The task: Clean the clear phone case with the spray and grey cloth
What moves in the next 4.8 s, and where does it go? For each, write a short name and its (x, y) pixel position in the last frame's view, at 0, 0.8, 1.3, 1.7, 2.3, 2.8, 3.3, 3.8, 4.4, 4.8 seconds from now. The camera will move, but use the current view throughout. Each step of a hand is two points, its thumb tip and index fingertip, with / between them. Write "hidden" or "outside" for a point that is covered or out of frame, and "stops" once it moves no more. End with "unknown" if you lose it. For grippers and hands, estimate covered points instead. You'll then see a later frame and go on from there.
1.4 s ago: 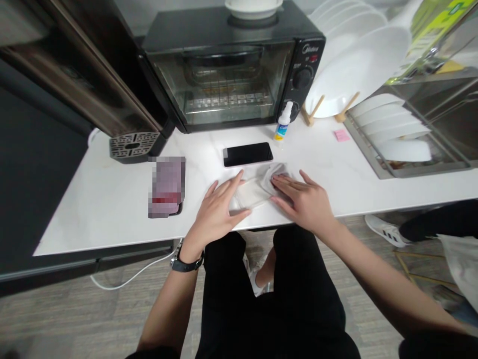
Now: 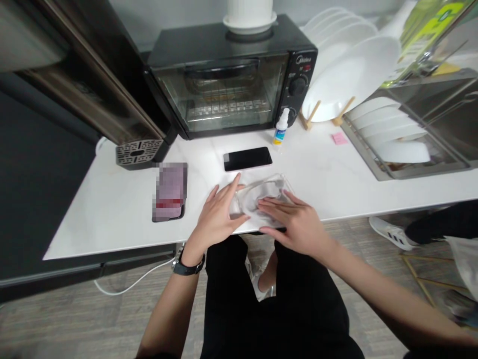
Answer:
grey cloth: (261, 199) (279, 190) (279, 191) (280, 190) (243, 200) (269, 191) (242, 202) (274, 198) (243, 201) (246, 198)
right hand: (269, 228)/(261, 204) (288, 213)/(277, 195) (318, 203)/(324, 211) (301, 209)/(296, 202) (256, 233)/(242, 208) (289, 214)/(277, 191) (249, 231)/(234, 210) (292, 224)/(278, 204) (247, 233)/(233, 212) (246, 225)/(235, 206)

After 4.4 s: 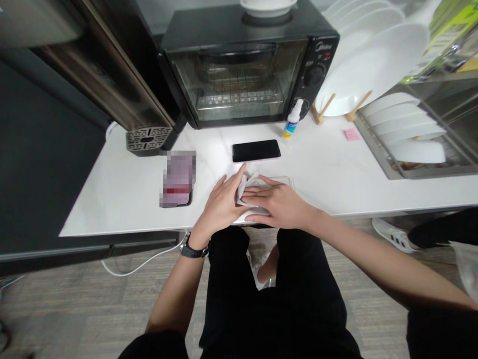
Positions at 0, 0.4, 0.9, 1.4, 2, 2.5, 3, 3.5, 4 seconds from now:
grey cloth: (253, 190) (255, 188) (280, 183) (258, 194) (274, 190) (256, 192) (280, 187) (249, 191) (279, 196)
right hand: (254, 222)/(241, 201) (253, 215)/(244, 196) (292, 207)/(282, 186) (272, 224)/(258, 203) (286, 210)/(273, 189) (269, 226)/(251, 201) (291, 216)/(277, 190) (258, 220)/(241, 195) (294, 229)/(277, 204)

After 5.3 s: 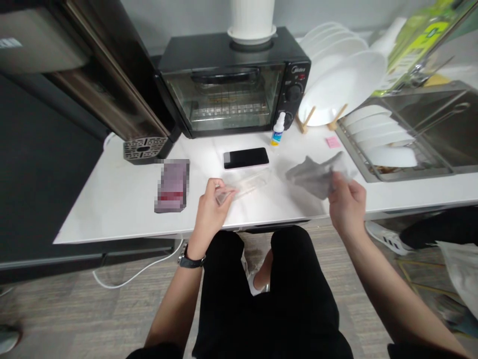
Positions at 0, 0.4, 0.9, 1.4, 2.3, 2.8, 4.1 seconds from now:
clear phone case: (243, 185) (248, 198) (254, 196) (252, 195) (261, 176) (256, 159) (250, 163)
grey cloth: (317, 176) (260, 184) (274, 181) (273, 175) (251, 177) (240, 176) (244, 168)
left hand: (239, 200)/(235, 184) (244, 208)/(250, 202) (240, 208)/(251, 194) (242, 206)/(250, 194) (249, 193)/(252, 190) (249, 181)/(255, 180) (247, 187)/(248, 183)
right hand: (334, 182)/(330, 188) (263, 215)/(249, 203) (276, 206)/(268, 190) (259, 211)/(263, 181) (248, 211)/(244, 180) (249, 205)/(232, 182) (250, 196)/(235, 171)

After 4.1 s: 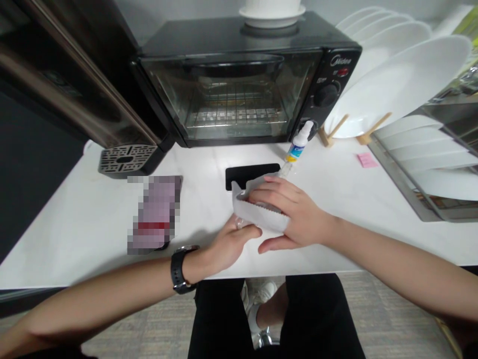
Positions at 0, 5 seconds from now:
clear phone case: (265, 192) (254, 191)
grey cloth: (258, 204) (255, 184)
left hand: (259, 230)/(261, 224) (260, 217)/(265, 191)
right hand: (267, 253)/(244, 210) (260, 237)/(242, 193)

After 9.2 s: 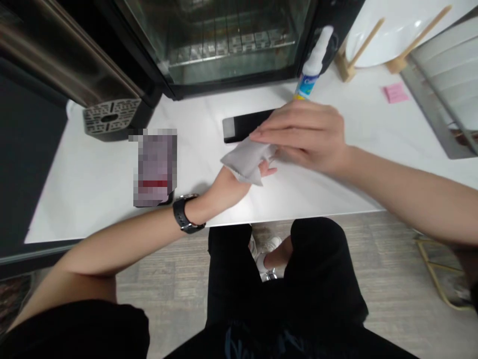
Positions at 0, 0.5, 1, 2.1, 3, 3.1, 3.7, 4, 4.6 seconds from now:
clear phone case: (258, 160) (253, 169) (275, 141) (263, 144) (266, 144) (268, 140) (267, 132) (270, 136) (269, 126)
grey cloth: (247, 160) (254, 140) (281, 104) (287, 110) (294, 112) (295, 106) (294, 86) (291, 100) (289, 102)
left hand: (268, 162)/(273, 153) (244, 127)/(241, 116) (281, 164)/(277, 123) (232, 124)/(283, 128) (244, 131)/(287, 148) (245, 131)/(286, 149) (242, 127)/(280, 135) stops
right hand: (274, 145)/(260, 137) (272, 147)/(268, 139) (293, 105)/(284, 109) (290, 94)/(281, 108) (295, 92)/(281, 100) (296, 99)/(280, 94) (299, 89)/(291, 90) (298, 94)/(286, 89) (297, 89)/(284, 85)

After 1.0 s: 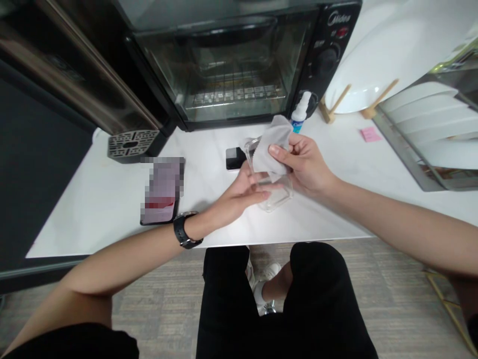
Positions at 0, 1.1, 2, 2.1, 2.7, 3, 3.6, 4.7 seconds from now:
clear phone case: (268, 175) (258, 176) (261, 175) (263, 172) (262, 166) (264, 169) (264, 163) (266, 155)
grey cloth: (272, 148) (278, 149) (283, 152) (283, 149) (282, 134) (280, 144) (279, 145) (270, 152)
left hand: (273, 193)/(269, 160) (234, 161)/(274, 164) (243, 165)/(279, 179) (245, 165)/(278, 180) (242, 162)/(273, 168) (242, 164)/(273, 169) (240, 164)/(274, 170) (236, 163)/(283, 190)
right hand: (281, 149)/(275, 151) (280, 139)/(274, 147) (283, 139)/(273, 143) (284, 145)/(272, 140) (286, 137)/(280, 136) (285, 141)/(277, 136) (284, 137)/(275, 133) (275, 164)/(274, 177)

